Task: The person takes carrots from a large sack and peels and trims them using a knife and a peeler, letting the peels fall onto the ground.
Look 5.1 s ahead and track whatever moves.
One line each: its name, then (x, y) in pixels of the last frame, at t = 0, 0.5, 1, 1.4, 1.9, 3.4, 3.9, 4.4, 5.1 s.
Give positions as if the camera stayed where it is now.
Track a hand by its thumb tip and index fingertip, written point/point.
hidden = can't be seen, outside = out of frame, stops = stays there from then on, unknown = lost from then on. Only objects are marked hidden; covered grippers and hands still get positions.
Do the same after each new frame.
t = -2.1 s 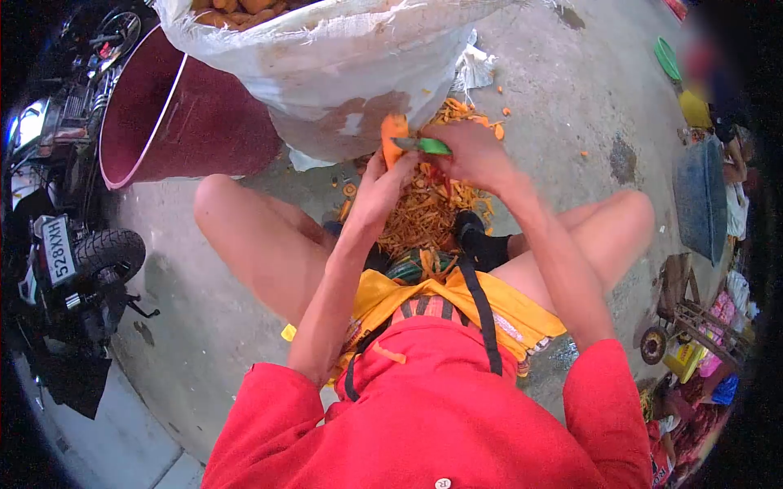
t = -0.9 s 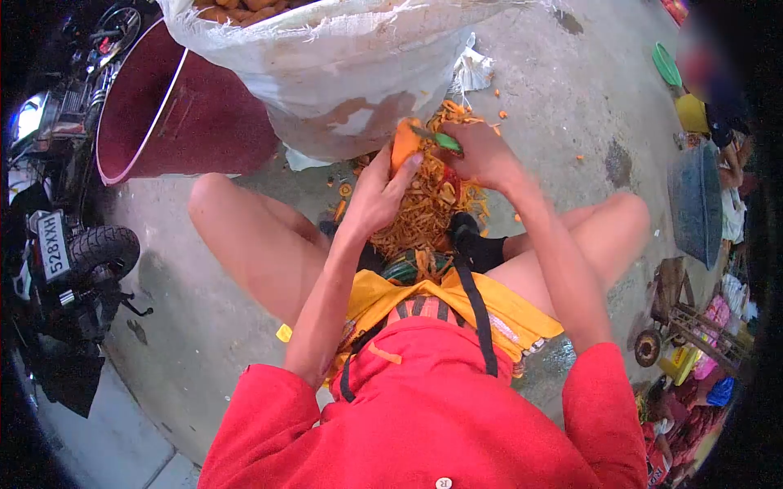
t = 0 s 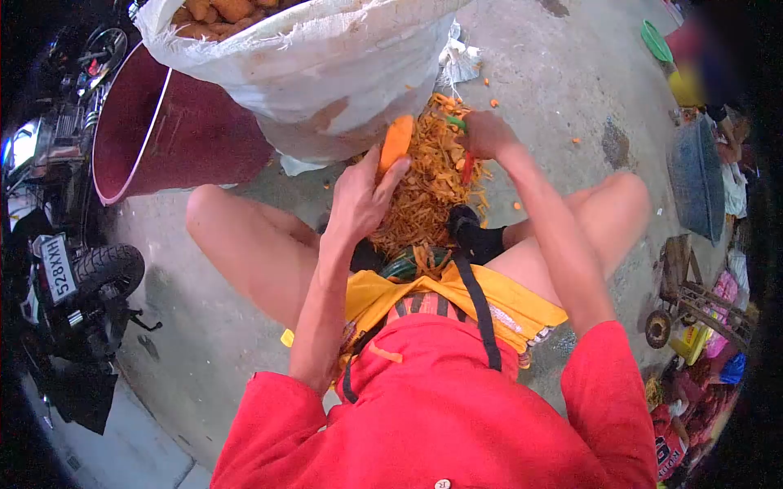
green-handled knife: (451, 120) (419, 133) (451, 114) (432, 138) (446, 119) (382, 195) (391, 200) (388, 204) (382, 195)
orange plastic peeler: (467, 166) (433, 172) (456, 164) (447, 171) (404, 142) (383, 160) (399, 171) (392, 177) (379, 164)
tapered carrot: (396, 143) (388, 145) (377, 147) (118, 94) hidden hidden hidden hidden hidden
left hand: (404, 164)/(387, 158) (398, 153)/(383, 147) (389, 166)/(376, 147) (121, 114)/(143, 91) (359, 158)/(388, 140) (368, 149)/(386, 159) (379, 154)/(393, 162) (378, 157)/(391, 163) (371, 154)/(384, 162)
right hand: (459, 139)/(470, 131) (428, 157)/(414, 132) (438, 142)/(455, 133) (417, 143)/(445, 143) (447, 133)/(436, 125) (511, 432)/(499, 425) (517, 437)/(507, 439) (539, 441)/(531, 444) (565, 417)/(560, 415)

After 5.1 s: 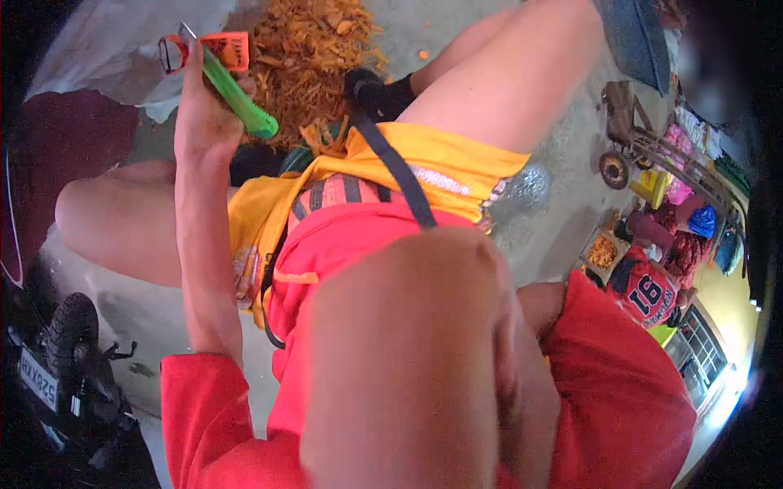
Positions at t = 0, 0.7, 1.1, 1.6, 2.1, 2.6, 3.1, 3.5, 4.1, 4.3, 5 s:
green-handled knife: (228, 86) (213, 90) (216, 92) (222, 89) (190, 41) outside hidden outside outside outside outside
orange plastic peeler: (210, 53) (192, 61) (197, 60) (205, 57) (160, 34) outside hidden outside outside outside (270, 18)
left hand: (196, 46)/(218, 47) (175, 55)/(202, 51) (179, 57)/(203, 53) (186, 51)/(209, 50) (171, 12)/(187, 12) (162, 6)/outside outside unknown
right hand: (601, 377)/(595, 384) outside (575, 448)/(573, 451) outside (200, 75)/outside outside unknown

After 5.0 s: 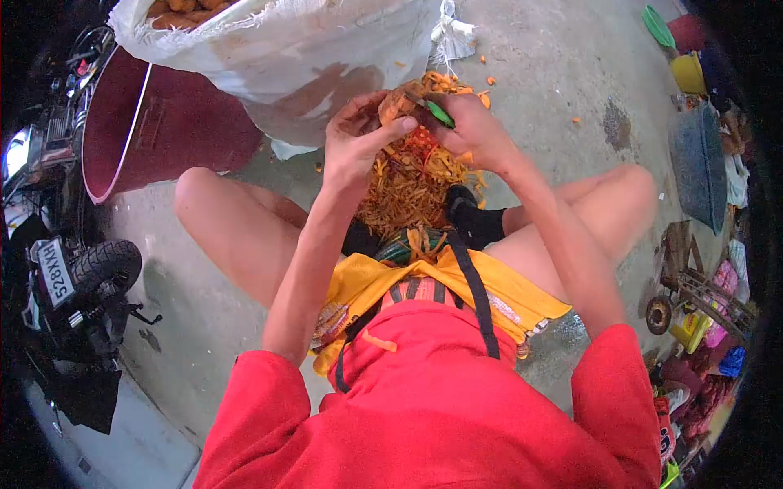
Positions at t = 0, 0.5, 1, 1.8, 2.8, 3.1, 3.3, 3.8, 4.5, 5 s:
green-handled knife: (433, 110) (474, 81) (427, 112) (483, 73) (514, 44) (578, 33) (592, 6) (590, 3) (551, 18) (447, 7)
orange plastic peeler: (421, 142) (474, 121) (427, 143) (434, 102) (461, 47) (513, 41) (531, 27) (548, 16) (519, 25) (407, 40)
short thick carrot: (399, 105) (379, 113) (380, 111) (407, 138) hidden hidden hidden hidden (435, 100) (373, 101)
left hand: (410, 123)/(390, 99) (391, 135)/(367, 97) (398, 135)/(378, 88) (416, 172)/(406, 114) (353, 106)/(364, 98) (358, 100)/(367, 96) (395, 123)/(400, 119) (423, 128)/(416, 121) (430, 88)/(437, 87) (365, 121)/(374, 81)
right hand: (430, 127)/(423, 108) (468, 98)/(484, 95) (434, 127)/(426, 107) (419, 98)/(431, 72) (445, 43)/(456, 30) (526, 0)/(531, 13) outside outside (507, 14)/(517, 11) (385, 36)/(392, 16)

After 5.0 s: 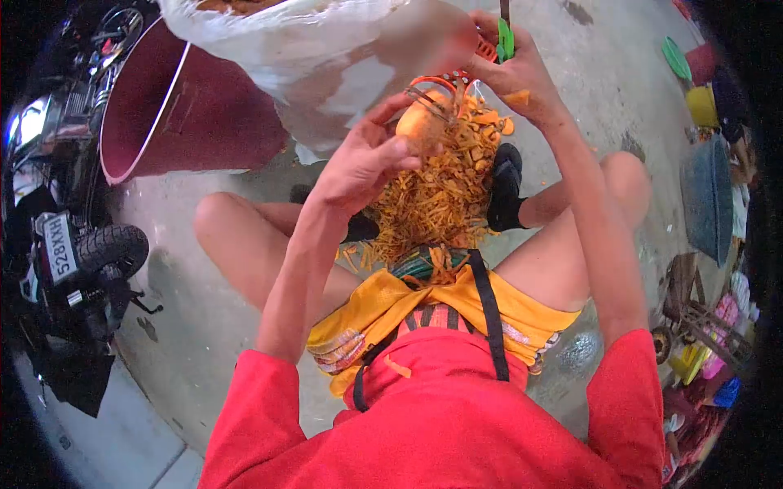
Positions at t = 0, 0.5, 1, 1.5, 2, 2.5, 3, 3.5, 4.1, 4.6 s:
green-handled knife: (505, 37) (491, 62) (526, 33) (527, 36) (526, 41) (526, 43) (508, 36) (512, 40) (446, 106) (429, 132)
orange plastic peeler: (462, 64) (437, 107) (466, 55) (472, 49) (461, 70) (459, 87) (456, 62) (456, 79) (446, 154) (440, 174)
short thick carrot: (423, 120) (417, 141) (418, 134) (414, 141) (418, 138) (412, 126) (411, 134) (422, 131) (401, 117) (404, 121)
left hand: (416, 140)/(424, 100) (426, 172)/(407, 113) (426, 176)/(403, 100) (416, 182)/(402, 106) (408, 172)/(405, 102) (401, 163)/(402, 96) (399, 169)/(397, 103) (422, 159)/(417, 106) (407, 145)/(387, 97) (413, 144)/(394, 106)
right hand: (443, 57)/(449, 37) (422, 101)/(426, 65) (463, 36)/(468, 22) (452, 33)/(463, 17) (453, 51)/(457, 32) (443, 57)/(454, 33) (438, 54)/(442, 36) (438, 60)/(445, 36) (428, 129)/(437, 115) (424, 146)/(433, 133)

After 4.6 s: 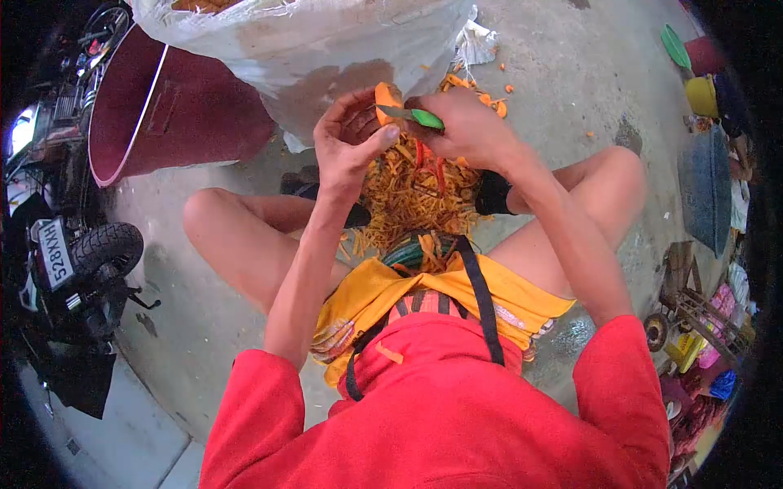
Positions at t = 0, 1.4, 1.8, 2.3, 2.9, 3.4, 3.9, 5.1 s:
green-handled knife: (415, 116) (443, 85) (411, 108) (400, 105) (426, 90) (399, 109) (424, 83) (429, 83)
orange plastic peeler: (427, 159) (444, 130) (419, 151) (414, 147) (435, 140) (420, 150) (437, 134) (441, 133)
short thick carrot: (388, 106) (391, 125) (358, 98) (364, 104) (364, 102) (371, 97) (343, 106) (325, 113)
left hand: (398, 129)/(377, 92) (384, 151)/(383, 102) (357, 119)/(349, 79) (354, 129)/(357, 85) (356, 117)/(353, 74) (376, 114)/(363, 88) (306, 92)/(358, 103) (306, 98)/(321, 108)
right hand: (409, 131)/(418, 117) (437, 98)/(443, 96) (407, 120)/(411, 107) (406, 120)/(401, 102) (418, 107)/(429, 97) (414, 127)/(410, 106) (420, 98)/(439, 97) (419, 105)/(439, 97)

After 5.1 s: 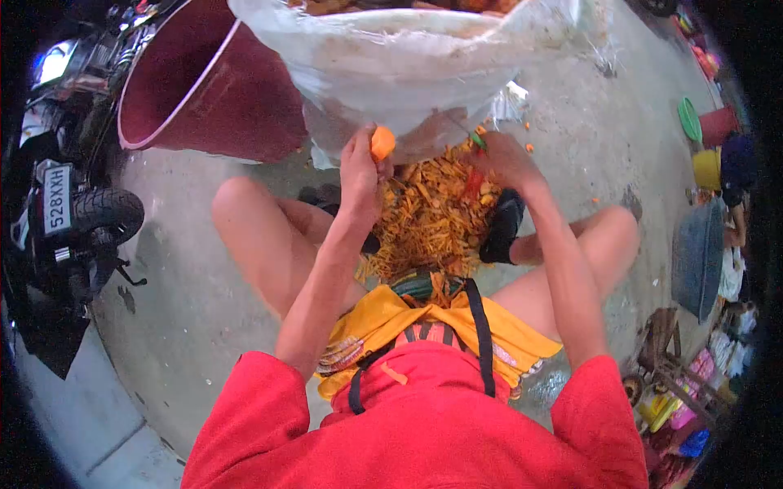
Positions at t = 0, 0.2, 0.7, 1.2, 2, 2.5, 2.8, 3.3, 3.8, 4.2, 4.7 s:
green-handled knife: (472, 136) (472, 144) (492, 135) (493, 115) (503, 103) (520, 97) (498, 113) (460, 138) (499, 116) (486, 150) (522, 107)
orange plastic peeler: (473, 183) (477, 192) (489, 184) (491, 158) (500, 145) (513, 138) (500, 157) (455, 175) (482, 146) (443, 162) (482, 110)
short thick carrot: (382, 143) (383, 145) (370, 137) (344, 115) hidden hidden hidden hidden hidden hidden hidden
long slender carrot: hidden hidden hidden hidden outside outside (340, 20) (428, 129) (411, 146) (422, 175) (420, 176)
left hand: (369, 124)/(380, 138) (370, 125)/(381, 137) (359, 120)/(370, 130) (322, 88)/(341, 94) outside outside (318, 4)/outside (441, 130)/(429, 129) (414, 121)/(425, 117) (414, 131)/(439, 136) (418, 143)/(436, 144)
right hand: (460, 154)/(477, 150) (464, 164)/(484, 159) (480, 154)/(499, 148) (482, 127)/(505, 127) (492, 122)/(510, 122) (511, 114)/(527, 113) (495, 133)/(510, 126) (451, 152)/(456, 137) (473, 127)/(485, 122) (437, 165)/(446, 129) (478, 99)/(489, 86)

